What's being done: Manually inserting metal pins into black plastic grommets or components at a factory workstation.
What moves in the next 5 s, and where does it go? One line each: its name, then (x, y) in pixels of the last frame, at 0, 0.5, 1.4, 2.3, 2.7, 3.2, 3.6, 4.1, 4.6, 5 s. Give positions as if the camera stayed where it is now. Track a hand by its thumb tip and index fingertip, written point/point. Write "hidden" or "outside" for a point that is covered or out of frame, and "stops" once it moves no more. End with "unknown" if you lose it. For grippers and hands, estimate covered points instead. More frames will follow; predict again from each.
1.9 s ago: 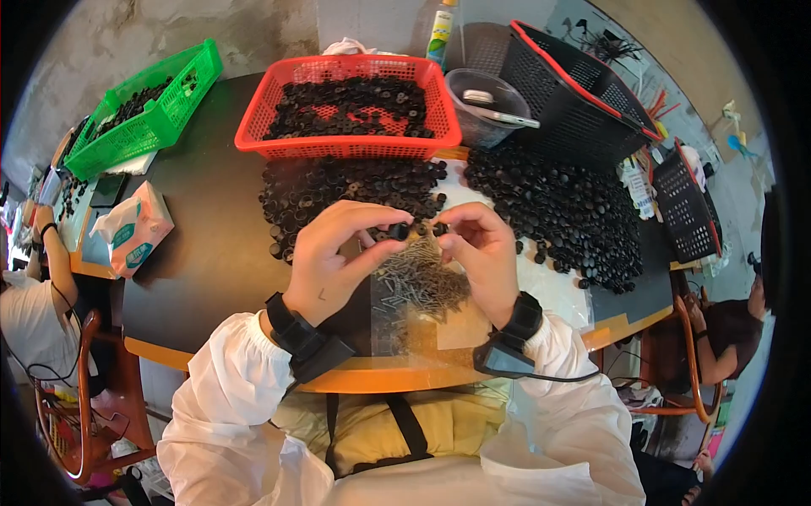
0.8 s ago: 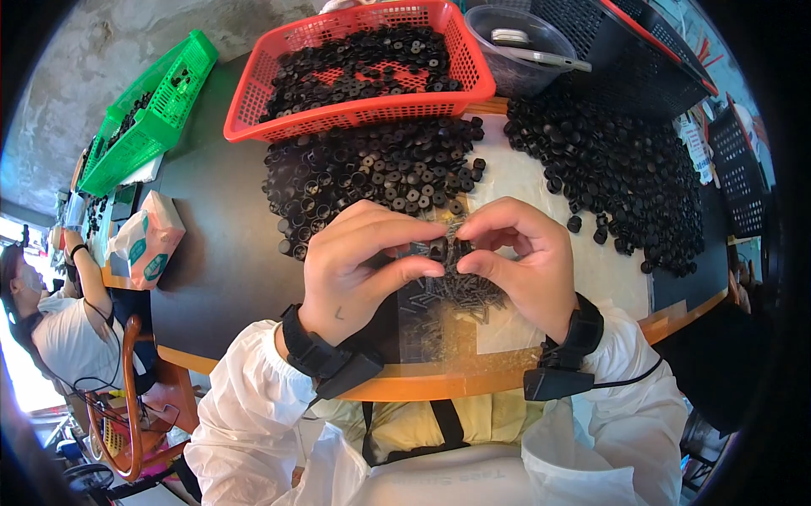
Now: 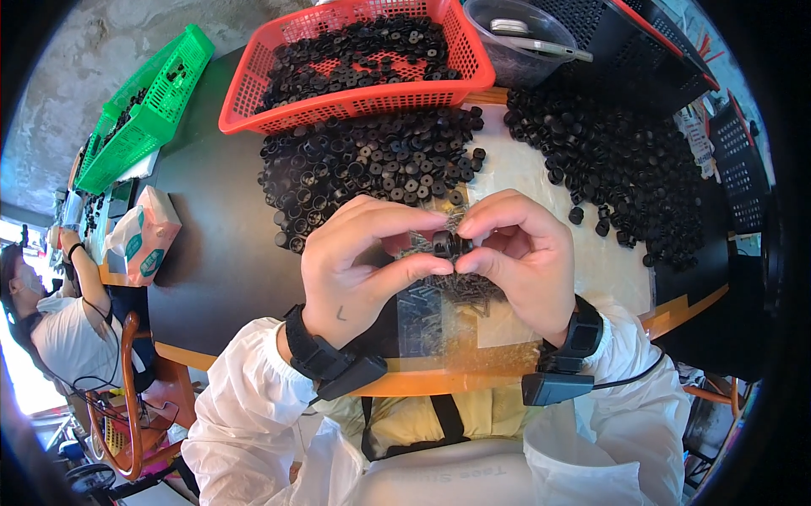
black plastic wheel cap: (442, 244) (441, 238) (444, 262) (450, 288) (450, 288) (448, 284) (452, 281) hidden hidden hidden
black plastic wheel cap with pin: (464, 245) (459, 237) (461, 273) (466, 292) (463, 297) (459, 290) hidden hidden hidden hidden
left hand: (448, 269)/(437, 221) (441, 260)/(424, 221) (442, 286)/(436, 237) (419, 295)/(441, 264) (422, 296)/(450, 266) (423, 289)/(450, 262) (411, 295)/(448, 260) (391, 192)/(410, 169) (420, 238)/(435, 219) (425, 259)/(437, 239)
right hand: (460, 265)/(464, 230) (463, 255)/(464, 218) (454, 284)/(427, 232) (460, 301)/(433, 270) (459, 306)/(432, 275) (456, 294)/(434, 266) (459, 289)/(435, 262) (589, 133)/(585, 106) (481, 168)/(475, 147) (493, 174)/(484, 156)

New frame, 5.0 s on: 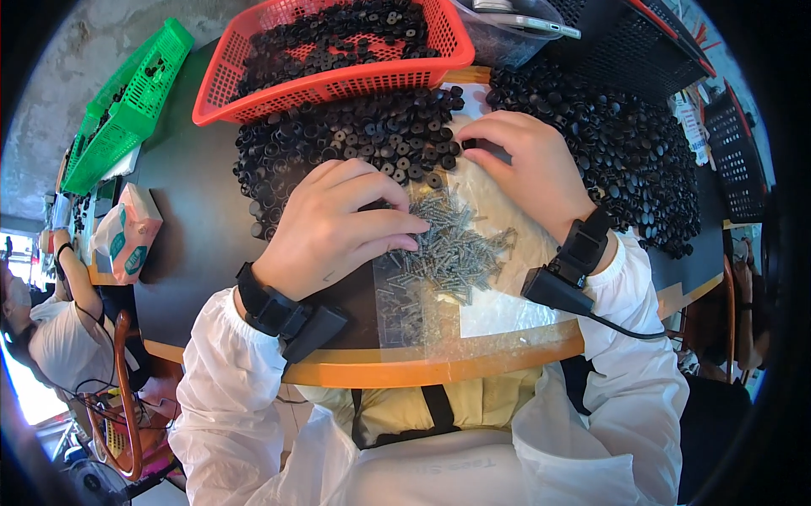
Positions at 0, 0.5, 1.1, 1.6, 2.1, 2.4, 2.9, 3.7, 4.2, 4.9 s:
black plastic wheel cap: (468, 144) (449, 162) (436, 205) (428, 196) (428, 217) (450, 169) (476, 143) (456, 159) (453, 158) (427, 198)
small metal pin: hidden hidden (422, 203) (407, 184) (418, 214) (437, 186) (466, 142) (445, 157) (441, 156) hidden
left hand: (405, 245)/(416, 224) (404, 227)/(405, 212) (404, 215)/(407, 200) (386, 202)/(399, 176) (402, 223)/(406, 206) (389, 197)/(385, 156) (357, 199)/(353, 173) (357, 211)/(360, 185) (354, 192)/(351, 172) (410, 227)/(414, 177)
right hand: (476, 156)/(467, 137) (467, 166)/(459, 147) (440, 223)/(431, 190) (435, 213)/(435, 183) (434, 229)/(427, 195) (459, 185)/(445, 164) (499, 135)/(467, 140) (471, 158)/(452, 149) (467, 156)/(449, 146) (433, 210)/(429, 185)

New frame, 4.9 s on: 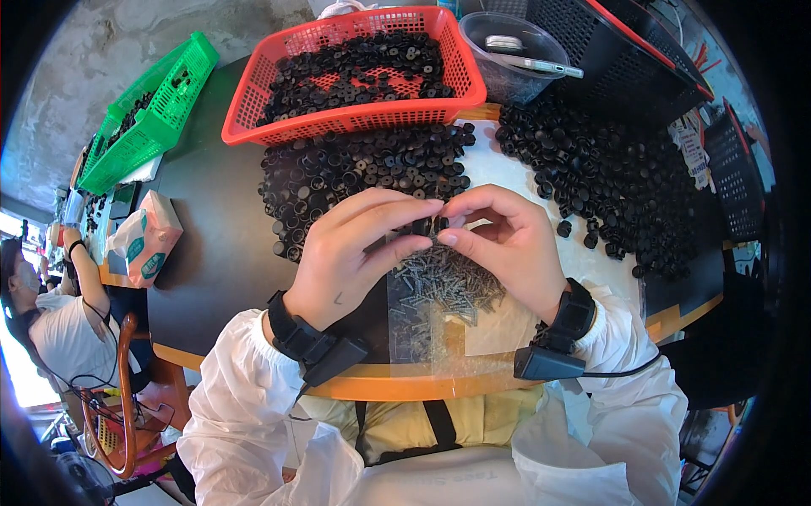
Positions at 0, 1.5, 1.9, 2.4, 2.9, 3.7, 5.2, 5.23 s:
black plastic wheel cap: (441, 226) (440, 240) (444, 245) (449, 251) (454, 250) (452, 251) (456, 281) (455, 285)
black plastic wheel cap: (424, 226) (423, 239) (427, 243) (432, 247) (435, 252) (437, 250) (438, 276) (438, 277)
left hand: (424, 252)/(430, 207) (425, 261)/(426, 218) (432, 273)/(418, 221) (434, 272)/(426, 229) (438, 277)/(426, 229) (436, 273)/(431, 231) (445, 307)/(435, 252) (444, 302)/(435, 251)
right hand: (446, 238)/(443, 215) (443, 252)/(440, 226) (445, 259)/(445, 230) (447, 263)/(453, 239) (452, 250)/(441, 232) (456, 248)/(428, 229) (450, 292)/(433, 244) (447, 294)/(427, 245)

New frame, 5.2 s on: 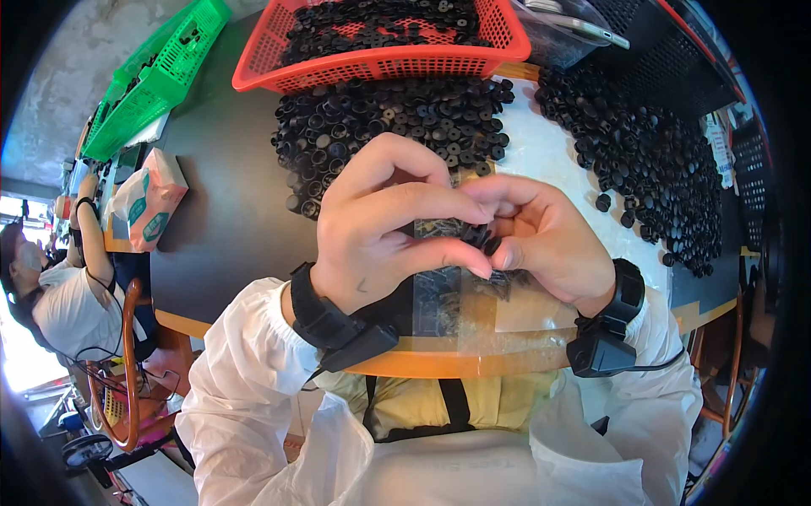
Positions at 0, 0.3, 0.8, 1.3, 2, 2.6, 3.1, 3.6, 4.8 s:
black plastic wheel cap: hidden hidden hidden hidden hidden hidden (508, 136) (496, 160) (504, 162)
left hand: (479, 265)/(476, 205) (481, 282)/(482, 220) (484, 288)/(486, 221) (470, 264)/(495, 226) (466, 271)/(484, 264) (434, 182)/(441, 160) (427, 205)/(440, 180) (443, 200)/(445, 187) (442, 186)/(440, 143)
right hand: (484, 255)/(462, 199) (492, 277)/(450, 228) (480, 267)/(462, 228) (485, 268)/(464, 232) (486, 296)/(474, 268) (576, 111)/(580, 85) (514, 152)/(509, 129) (506, 172)/(504, 152) (510, 181)/(510, 148)

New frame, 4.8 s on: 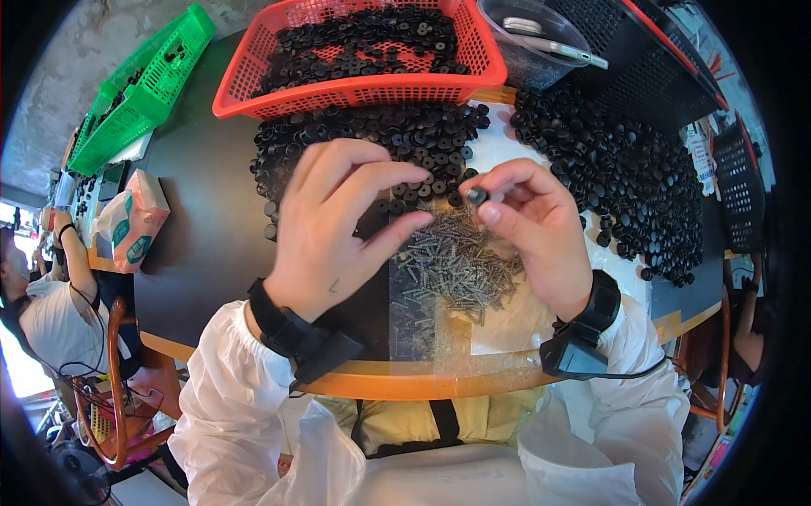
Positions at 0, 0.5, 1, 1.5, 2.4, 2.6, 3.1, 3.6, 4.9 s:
black plastic wheel cap: (476, 196) (484, 189) (469, 204) (448, 237) (450, 247) (452, 248) (450, 263) (456, 288) hidden
black plastic wheel cap: hidden hidden (400, 200) (430, 238) (434, 246) (436, 247) (434, 261) (444, 290) hidden
small metal pin: hidden (474, 186) (457, 203) hidden hidden hidden hidden hidden hidden
left hand: (416, 221)/(413, 180) (382, 218)/(369, 188) (385, 217)/(401, 183) (432, 266)/(435, 219) (436, 268)/(439, 222) (436, 269)/(439, 224) (429, 282)/(446, 240) (435, 283)/(465, 259) (389, 236)/(400, 219)
right hand: (482, 215)/(482, 182) (490, 200)/(479, 173) (473, 218)/(462, 188) (451, 253)/(453, 221) (451, 260)/(454, 230) (453, 261)/(457, 237) (448, 273)/(463, 248) (454, 299)/(433, 276) (487, 188)/(484, 170)

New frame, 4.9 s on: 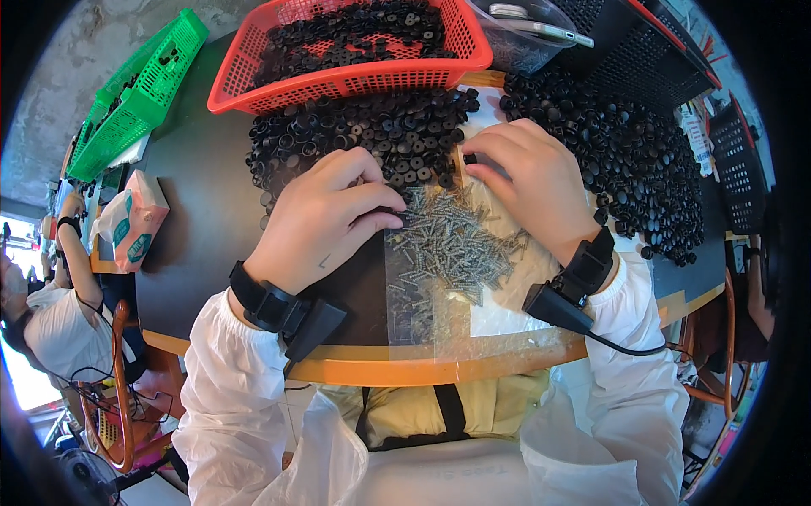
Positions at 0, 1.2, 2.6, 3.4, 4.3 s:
black plastic wheel cap: (470, 159) (446, 200) (441, 210) (439, 217) (467, 170)
small metal pin: hidden (430, 198) (427, 214) (424, 218) (456, 169)
left hand: (385, 220)/(395, 203) (407, 210)/(412, 189) (411, 217)/(424, 159) (414, 228)/(425, 151) (339, 198)/(329, 169)
right hand: (481, 171)/(477, 152) (454, 212)/(441, 183) (454, 222)/(442, 194) (453, 224)/(441, 202) (475, 183)/(459, 159)

